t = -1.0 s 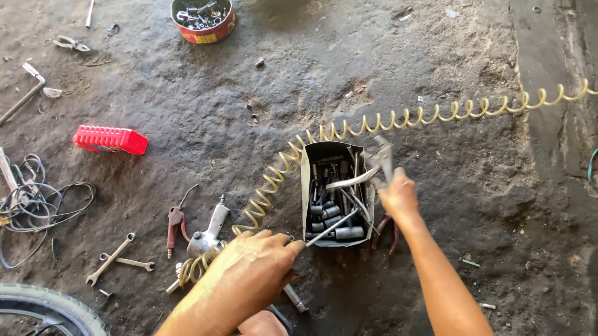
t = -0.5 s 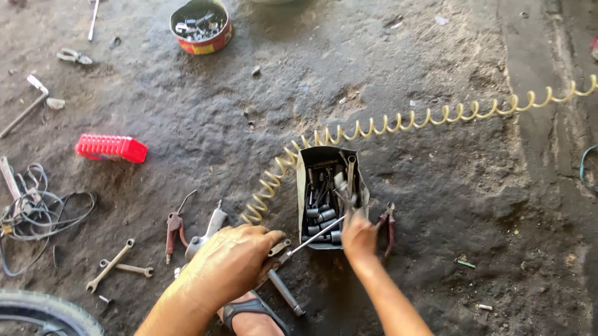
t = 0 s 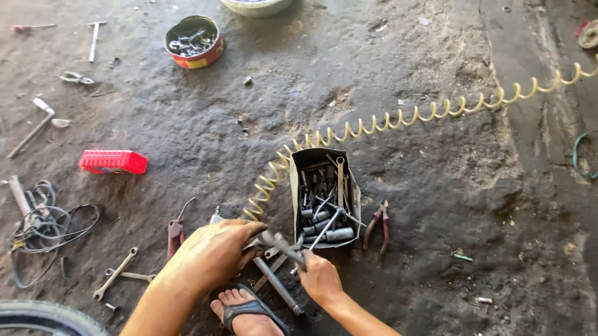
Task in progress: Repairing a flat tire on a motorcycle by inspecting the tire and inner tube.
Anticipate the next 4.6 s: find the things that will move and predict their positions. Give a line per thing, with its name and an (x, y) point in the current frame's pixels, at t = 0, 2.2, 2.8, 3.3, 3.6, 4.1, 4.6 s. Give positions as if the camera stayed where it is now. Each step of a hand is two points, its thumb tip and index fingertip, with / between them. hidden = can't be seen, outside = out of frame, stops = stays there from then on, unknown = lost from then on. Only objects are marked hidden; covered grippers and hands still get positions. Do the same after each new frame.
motorcycle front wheel: (42, 321) (42, 321) (42, 321) outside outside outside outside
yellow coiled air hose: (350, 131) (350, 131) (350, 131) (350, 131) (350, 131) (350, 131) outside
right hand: (298, 264)/(304, 258) (168, 144)/(167, 135) (190, 118)/(188, 108) (191, 140)/(190, 135) (84, 225)/(78, 218) outside outside

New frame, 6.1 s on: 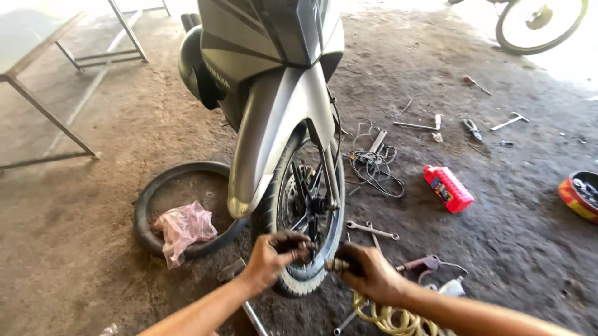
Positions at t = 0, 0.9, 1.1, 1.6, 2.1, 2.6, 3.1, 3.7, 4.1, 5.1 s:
motorcycle front wheel: (304, 205) (304, 205) (304, 205) (304, 205) (304, 205) (281, 200) (285, 200) stops
yellow coiled air hose: (397, 319) (363, 295) (388, 292) (441, 286) (485, 281) (449, 286) (447, 284) (444, 281) (450, 283) (453, 289)
metal tire inflator chuck: (306, 246) (320, 261) (325, 277) (318, 263) (312, 254) (308, 246) (301, 248) stops
left hand: (304, 250)/(309, 242) (333, 265)/(336, 243) (329, 231)/(354, 243) (336, 261)/(345, 279) (279, 303)/(262, 295) (247, 280)/(251, 273) (262, 268)/(278, 256) stops
right hand: (346, 273)/(339, 259) (340, 274)/(330, 261) (332, 291)/(321, 281) (325, 295)/(321, 288) (345, 254)/(344, 246) (307, 248)/(306, 240) (304, 248)/(305, 241) (303, 254)/(302, 246) stops

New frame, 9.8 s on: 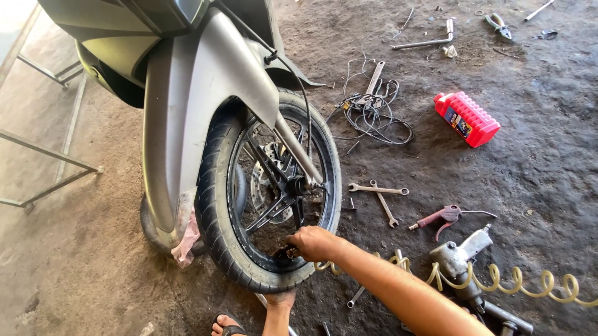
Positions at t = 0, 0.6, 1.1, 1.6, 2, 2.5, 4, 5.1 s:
motorcycle front wheel: (277, 189) (275, 185) (277, 183) (273, 186) (278, 185) (336, 232) (351, 159) (346, 160)
yellow coiled air hose: (479, 277) (491, 279) (485, 290) (493, 288) (493, 288) (493, 288) (449, 286) (455, 288)
metal tire inflator chuck: (290, 251) hidden hidden (359, 256) (359, 256) hidden (389, 273) (382, 275)
left hand: (265, 265)/(280, 253) (192, 260)/(214, 239) (224, 228)/(203, 235) (217, 230)/(203, 231) (223, 227)/(197, 222) (361, 263)/(324, 241) (383, 281)/(381, 276) (372, 280)/(371, 274)
right hand: (295, 253)/(295, 247) (350, 255)/(348, 252) (361, 256)/(362, 257) (361, 249)/(361, 246) (366, 238)/(364, 233) (350, 179)/(346, 180) (425, 142)/(432, 118) (427, 149)/(434, 126)

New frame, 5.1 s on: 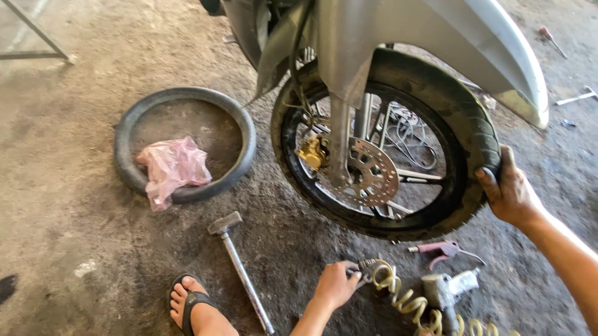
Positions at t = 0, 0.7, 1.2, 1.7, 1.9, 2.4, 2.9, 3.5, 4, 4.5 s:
motorcycle front wheel: (385, 149) (381, 141) (378, 142) (383, 138) (385, 140) (397, 142) (397, 141) (370, 233) (348, 164) (354, 148)
yellow coiled air hose: (416, 305) (473, 330) (463, 327) (436, 313) (412, 301) (393, 284) (393, 285) (409, 319) (415, 302) (427, 271)
metal tire inflator chuck: (357, 273) (357, 273) (357, 271) (357, 271) (357, 273) (361, 270) (363, 271) hidden hidden (352, 244)
left hand: (358, 274)/(356, 269) (357, 279)/(355, 274) (357, 276)/(353, 269) (355, 276)/(352, 271) (354, 275)/(351, 271) (353, 277)/(352, 273) (356, 277)/(355, 272) (350, 224)/(350, 192) (305, 182)/(269, 155) (308, 144)/(274, 130)
right hand: (479, 170)/(492, 151) (479, 168)/(492, 143) (473, 172)/(488, 143) (474, 170)/(490, 154) (477, 173)/(491, 159) (490, 177)/(505, 181) (489, 182)/(508, 173) (374, 278)/(390, 230) (377, 272)/(377, 263) (311, 262)/(312, 264)

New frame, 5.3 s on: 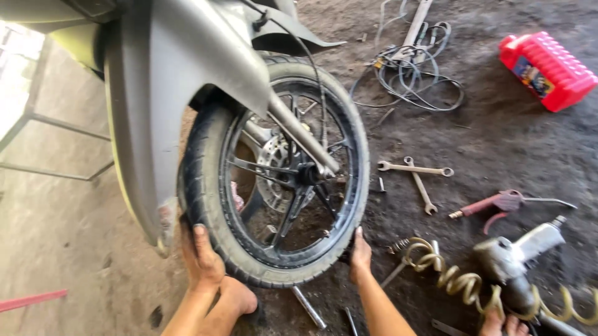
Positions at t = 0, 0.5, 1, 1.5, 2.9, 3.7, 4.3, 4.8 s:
steel combination wrench: (420, 186) (420, 186) (420, 186) (420, 186) (409, 193) (356, 195) (338, 201) (327, 200)
left hand: (198, 225)/(191, 208) (202, 230)/(201, 211) (204, 227)/(199, 207) (210, 224)/(204, 202) (224, 218)/(210, 216) (220, 215)/(206, 207) stops
right hand: (360, 229)/(348, 234) (357, 229)/(351, 234) (357, 228)/(357, 232) (360, 230)/(365, 233) (397, 207)/(403, 216) (338, 207)/(341, 207) (327, 217)/(329, 212) (323, 221)/(325, 217)

